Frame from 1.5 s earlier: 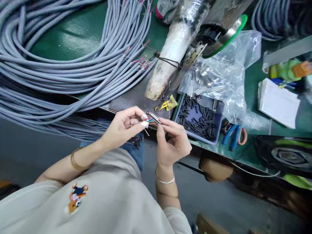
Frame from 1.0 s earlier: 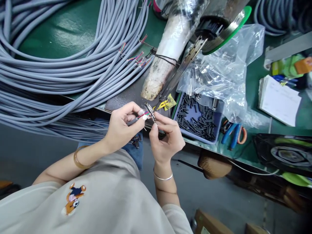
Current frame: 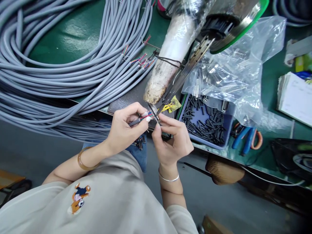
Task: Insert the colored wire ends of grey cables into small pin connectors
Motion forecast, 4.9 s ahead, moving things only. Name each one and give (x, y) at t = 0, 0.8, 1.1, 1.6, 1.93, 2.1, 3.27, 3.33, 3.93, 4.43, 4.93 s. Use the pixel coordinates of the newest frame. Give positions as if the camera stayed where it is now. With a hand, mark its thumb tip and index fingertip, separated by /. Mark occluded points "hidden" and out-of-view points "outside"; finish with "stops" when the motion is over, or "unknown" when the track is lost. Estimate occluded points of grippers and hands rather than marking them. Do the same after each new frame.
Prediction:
grey cable with colored wire ends: (136, 122) (137, 120) (136, 123) (137, 120) (137, 119) (136, 119) (137, 120) (137, 120) (137, 120) (128, 145) (117, 154)
small metal pin connector: (155, 114) (155, 113) (157, 115) (157, 114) (157, 114) (157, 114) (156, 114) (157, 114) (156, 116) (154, 141) (149, 158)
thin silver solder wire: hidden hidden hidden hidden hidden hidden hidden hidden (171, 111) (179, 125) (170, 125)
left hand: (149, 121)/(145, 122) (151, 121)/(147, 121) (152, 123)/(147, 123) (153, 120)/(148, 122) (154, 119)/(148, 120) (153, 120)/(147, 120) (151, 120)/(148, 122) (151, 119)/(149, 121) (152, 122)/(148, 123) (150, 148)/(141, 140) (131, 158)/(132, 151)
right hand: (156, 125)/(157, 131) (159, 125)/(160, 127) (190, 136)/(215, 135) (159, 126)/(160, 129) (158, 125)/(159, 129) (158, 125)/(159, 131) (158, 125)/(159, 130) (159, 124)/(159, 129) (157, 127)/(157, 132) (154, 150)/(156, 155) (150, 148)/(159, 147)

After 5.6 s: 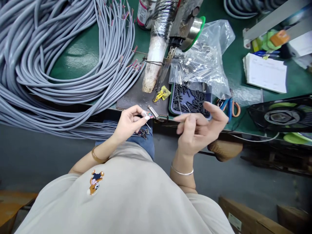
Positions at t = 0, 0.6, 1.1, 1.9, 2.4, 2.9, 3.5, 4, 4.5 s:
grey cable with colored wire ends: (138, 117) (140, 110) stops
small metal pin connector: (153, 112) (154, 104) (155, 102) (154, 102) (154, 101) stops
thin silver solder wire: (178, 101) (167, 94) (166, 89) (168, 85) (166, 82) stops
left hand: (154, 117)/(144, 118) (154, 106)/(146, 108) (150, 105)/(146, 106) (149, 107)/(146, 108) stops
right hand: (185, 116)/(191, 107) (159, 114)/(159, 118) (159, 110)/(159, 113) (159, 111)/(159, 114) (158, 110)/(158, 112) (157, 110)/(156, 113) (156, 111)/(156, 114) (158, 110)/(157, 113) (157, 108)/(156, 111)

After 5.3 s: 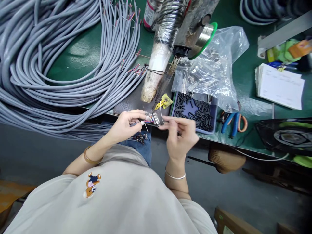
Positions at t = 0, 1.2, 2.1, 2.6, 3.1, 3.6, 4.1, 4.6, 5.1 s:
grey cable with colored wire ends: (136, 122) (152, 146) (137, 126) (137, 129) (138, 130) (136, 123) (139, 115) stops
small metal pin connector: (157, 118) (165, 148) (154, 120) (154, 119) (152, 123) (148, 117) (153, 110) (154, 107) (154, 107)
short black sleeve: hidden hidden (157, 125) (149, 126) hidden hidden hidden hidden hidden
left hand: (144, 124)/(150, 122) (152, 148)/(157, 152) (147, 126)/(148, 129) (140, 132)/(146, 126) (146, 131)/(147, 133) (147, 124)/(141, 125) (148, 116)/(144, 117) stops
right hand: (170, 122)/(168, 122) (191, 100)/(194, 106) (162, 124)/(159, 127) (151, 128)/(148, 129) (155, 124)/(153, 121) (173, 126)/(176, 120) (158, 118)/(161, 123) (157, 115)/(158, 119) (155, 115)/(154, 116)

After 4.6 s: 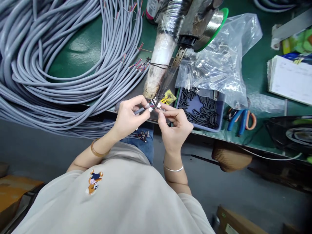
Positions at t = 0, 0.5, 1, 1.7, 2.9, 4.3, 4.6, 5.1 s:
grey cable with colored wire ends: (139, 111) (139, 111) (140, 113) (139, 113) (138, 115) (120, 132) hidden hidden
small metal pin connector: (156, 103) (156, 104) (154, 106) (153, 106) (153, 110) (132, 129) hidden hidden
grey cable with colored wire ends: hidden hidden hidden hidden hidden hidden (109, 74) (154, 128)
thin silver solder wire: hidden hidden hidden hidden (171, 91) (206, 127) (189, 123) hidden
left hand: (150, 111)/(145, 112) (150, 111)/(145, 112) (148, 112)/(145, 114) (149, 113)/(145, 114) (148, 113)/(147, 115) (135, 113)/(135, 114) (113, 83)/(114, 81) (151, 135)/(156, 125)
right hand: (160, 112)/(161, 116) (158, 111)/(157, 113) (156, 115)/(156, 118) (157, 115)/(156, 118) (158, 118)/(158, 120) (239, 171)/(204, 144) (193, 147)/(187, 136) (182, 122)/(174, 122)

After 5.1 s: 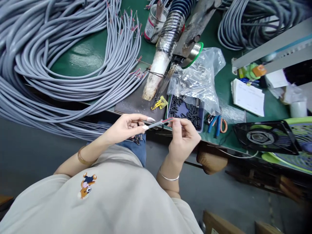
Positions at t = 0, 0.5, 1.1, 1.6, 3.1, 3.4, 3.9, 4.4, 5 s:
grey cable with colored wire ends: (152, 125) (138, 120) (139, 122) (139, 123) (139, 126) (138, 127) (139, 130) (140, 128) (140, 128)
left hand: (150, 131)/(154, 124) (146, 124)/(143, 118) (151, 125)/(145, 122) (151, 127)/(146, 124) (148, 128)/(147, 128) (147, 129)/(148, 130) (147, 131)/(148, 134) (151, 127)/(147, 130) (150, 129)/(147, 129)
right hand: (176, 120)/(169, 121) (156, 123)/(155, 118) (153, 121)/(152, 123) (153, 120)/(153, 124) (155, 123)/(152, 123) (154, 128)/(151, 126) (153, 130)/(151, 131) (154, 125)/(153, 128) (154, 126)/(152, 127)

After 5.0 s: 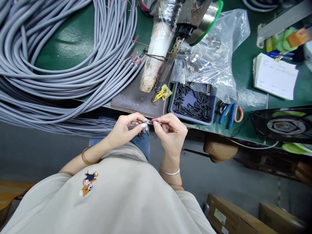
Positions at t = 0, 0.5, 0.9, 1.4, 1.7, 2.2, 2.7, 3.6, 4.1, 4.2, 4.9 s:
grey cable with colored wire ends: (139, 124) (138, 125) (139, 126) (139, 126) (139, 125) (135, 123) (134, 124) (129, 123) (129, 121) (129, 122) (131, 114)
left hand: (149, 125)/(147, 125) (148, 127)/(149, 127) (148, 130)/(148, 130) (151, 125)/(147, 127) (149, 125)/(147, 129) (148, 122)/(143, 125) (146, 125)/(141, 128) (140, 120)/(133, 121) (142, 123)/(135, 125) (143, 126)/(137, 127) (142, 113)/(136, 116)
right hand: (154, 121)/(152, 123) (155, 121)/(153, 123) (154, 124)/(153, 125) (151, 122)/(150, 125) (150, 123)/(150, 126) (163, 119)/(155, 122) (161, 119)/(158, 126) unknown

